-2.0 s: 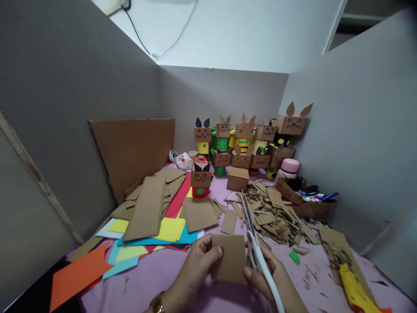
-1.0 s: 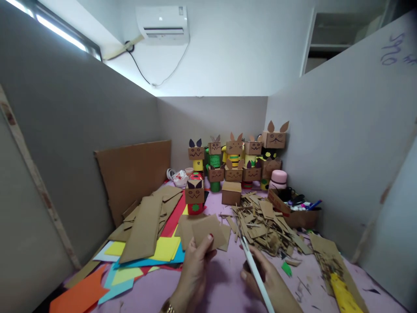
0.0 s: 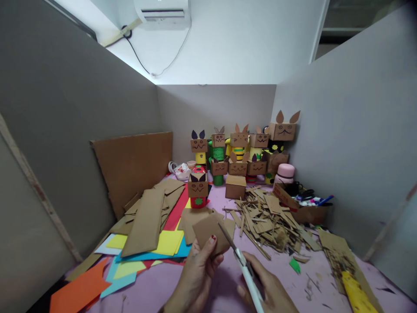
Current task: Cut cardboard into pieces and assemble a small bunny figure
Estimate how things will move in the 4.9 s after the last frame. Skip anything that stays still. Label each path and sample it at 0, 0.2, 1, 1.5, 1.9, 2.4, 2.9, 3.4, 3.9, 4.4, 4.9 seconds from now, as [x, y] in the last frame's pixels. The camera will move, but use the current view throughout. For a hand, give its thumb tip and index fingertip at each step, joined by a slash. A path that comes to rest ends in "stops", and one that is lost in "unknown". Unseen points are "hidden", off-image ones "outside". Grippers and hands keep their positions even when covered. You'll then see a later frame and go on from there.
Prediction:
small brown cardboard square: [211, 235] [212, 235] [212, 236] [218, 241] [217, 240] [214, 239] [231, 256] [239, 255] [217, 239] [230, 254] [231, 258]
white-handled scissors: [242, 263] [242, 261] [243, 261] [245, 261] [242, 260] [240, 257] [262, 240] [263, 242] [252, 245] [263, 240] [253, 246]
left hand: [216, 237]/[207, 224] [217, 238]/[209, 227] [218, 238]/[210, 226] [224, 244]/[216, 230] [222, 243]/[214, 231] [218, 239]/[212, 227] [233, 263]/[232, 242] [235, 255]/[237, 244] [219, 240]/[214, 225] [233, 255]/[233, 238] [233, 255]/[234, 248]
right hand: [238, 288]/[236, 257] [238, 286]/[237, 257] [238, 286]/[236, 266] [240, 284]/[238, 263] [237, 284]/[235, 271] [237, 282]/[235, 275] [252, 258]/[252, 243] [251, 261]/[250, 241] [245, 269]/[245, 251] [251, 261]/[252, 239] [244, 276]/[242, 253]

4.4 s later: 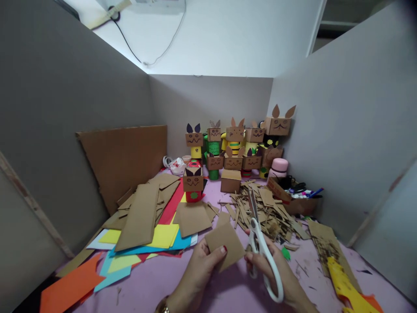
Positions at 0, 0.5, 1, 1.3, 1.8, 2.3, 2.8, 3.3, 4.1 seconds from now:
small brown cardboard square: [225, 246] [225, 250] [235, 257] [236, 239] [215, 206] [247, 242] [242, 255] [231, 248] [234, 235]
white-handled scissors: [257, 231] [246, 238] [263, 231] [267, 228] [257, 233] [275, 234] [257, 239] [255, 237] [263, 232]
left hand: [228, 247]/[227, 231] [228, 247]/[228, 240] [230, 249]/[231, 240] [229, 246]/[231, 242] [205, 209]/[205, 202] [234, 240]/[243, 233] [240, 248]/[232, 225] [226, 238]/[216, 222] [234, 245]/[232, 233]
right hand: [244, 251]/[246, 231] [237, 266]/[236, 244] [250, 245]/[252, 228] [251, 240]/[255, 223] [246, 248]/[249, 232] [263, 248]/[258, 227] [245, 254]/[246, 233] [242, 263]/[244, 236] [248, 249]/[250, 229]

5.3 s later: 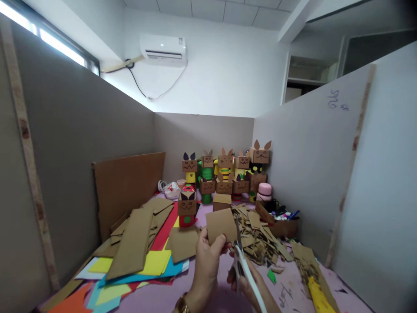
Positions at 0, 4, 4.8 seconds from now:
small brown cardboard square: [221, 226] [227, 238] [234, 246]
white-handled scissors: [240, 253] hidden [265, 244]
left hand: [225, 234]/[220, 225] [232, 244]/[223, 233] [242, 255]/[235, 245]

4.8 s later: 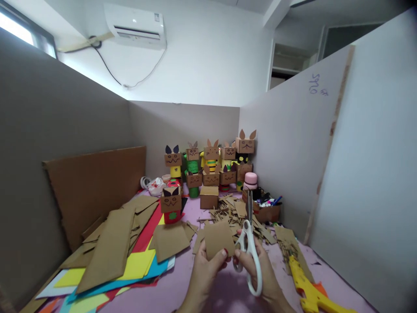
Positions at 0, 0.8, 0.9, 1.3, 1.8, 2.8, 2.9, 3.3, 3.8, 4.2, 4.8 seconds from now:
small brown cardboard square: [219, 240] [195, 223] [197, 223] [198, 224] [197, 225] [197, 225] [197, 225] [197, 226] [201, 227] [205, 229] [231, 253]
white-handled scissors: [249, 235] [222, 252] [223, 250] [223, 253] [224, 251] [224, 251] [224, 251] [224, 252] [228, 248] [230, 245] [259, 231]
left hand: [227, 248]/[220, 238] [204, 228]/[193, 219] [205, 229]/[193, 218] [206, 230]/[195, 220] [207, 230]/[197, 219] [207, 230]/[196, 219] [207, 230]/[196, 219] [207, 230]/[196, 220] [210, 233]/[202, 226] [214, 236]/[206, 225] [236, 262]/[237, 254]
right hand: [235, 249]/[240, 233] [221, 280]/[213, 255] [223, 278]/[215, 254] [222, 276]/[215, 253] [219, 278]/[213, 259] [220, 275]/[216, 251] [221, 275]/[216, 252] [219, 275]/[215, 259] unknown

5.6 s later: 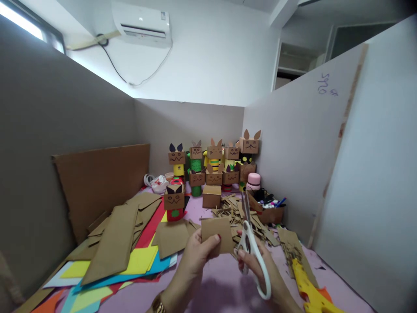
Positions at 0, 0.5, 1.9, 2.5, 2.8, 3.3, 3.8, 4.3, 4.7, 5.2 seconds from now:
small brown cardboard square: [217, 236] [197, 224] [206, 231] [210, 233] [210, 234] [214, 237] [215, 240] [231, 263] [227, 267] [227, 253]
white-handled scissors: [249, 234] [224, 250] [230, 250] [233, 251] [234, 251] [236, 252] [237, 240] [260, 235] [252, 240] [262, 234]
left hand: [223, 236]/[220, 230] [201, 221]/[195, 216] [210, 227]/[205, 218] [214, 230]/[208, 221] [215, 231]/[210, 222] [218, 235]/[211, 222] [221, 238]/[217, 225] [238, 254]/[237, 248] [233, 248]/[232, 252] [218, 231]/[226, 232]
right hand: [239, 250]/[239, 233] [225, 279]/[216, 258] [224, 272]/[221, 254] [226, 269]/[223, 251] [227, 269]/[224, 255] [227, 265]/[225, 254] [229, 258]/[229, 250] [244, 250]/[245, 233] [241, 259]/[240, 239] [243, 249]/[249, 233]

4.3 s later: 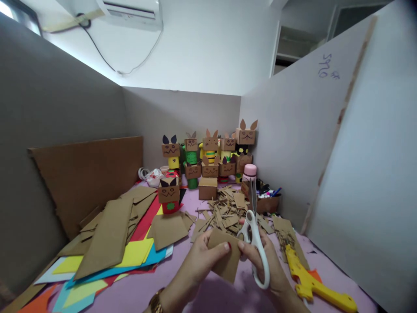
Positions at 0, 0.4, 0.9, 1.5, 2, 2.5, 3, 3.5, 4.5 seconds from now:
small brown cardboard square: [225, 254] [220, 257] [221, 244] [201, 223] [192, 219] [195, 220] [195, 220] [197, 221] [192, 219]
white-handled scissors: [253, 225] [246, 230] [256, 224] [231, 233] [220, 242] stops
left hand: [232, 245]/[230, 239] [227, 239]/[226, 243] [211, 223]/[220, 223] [208, 223]/[200, 213] [201, 218]/[195, 209] [203, 219]/[193, 207] [202, 220]/[195, 210] [203, 222]/[195, 211] [199, 219]/[192, 208]
right hand: [238, 241]/[239, 224] [234, 250]/[234, 230] [237, 240]/[243, 224] [225, 256]/[222, 236] [220, 270]/[212, 249] [221, 270]/[213, 246] [219, 267]/[214, 251] [218, 263]/[214, 248] [218, 269]/[212, 252]

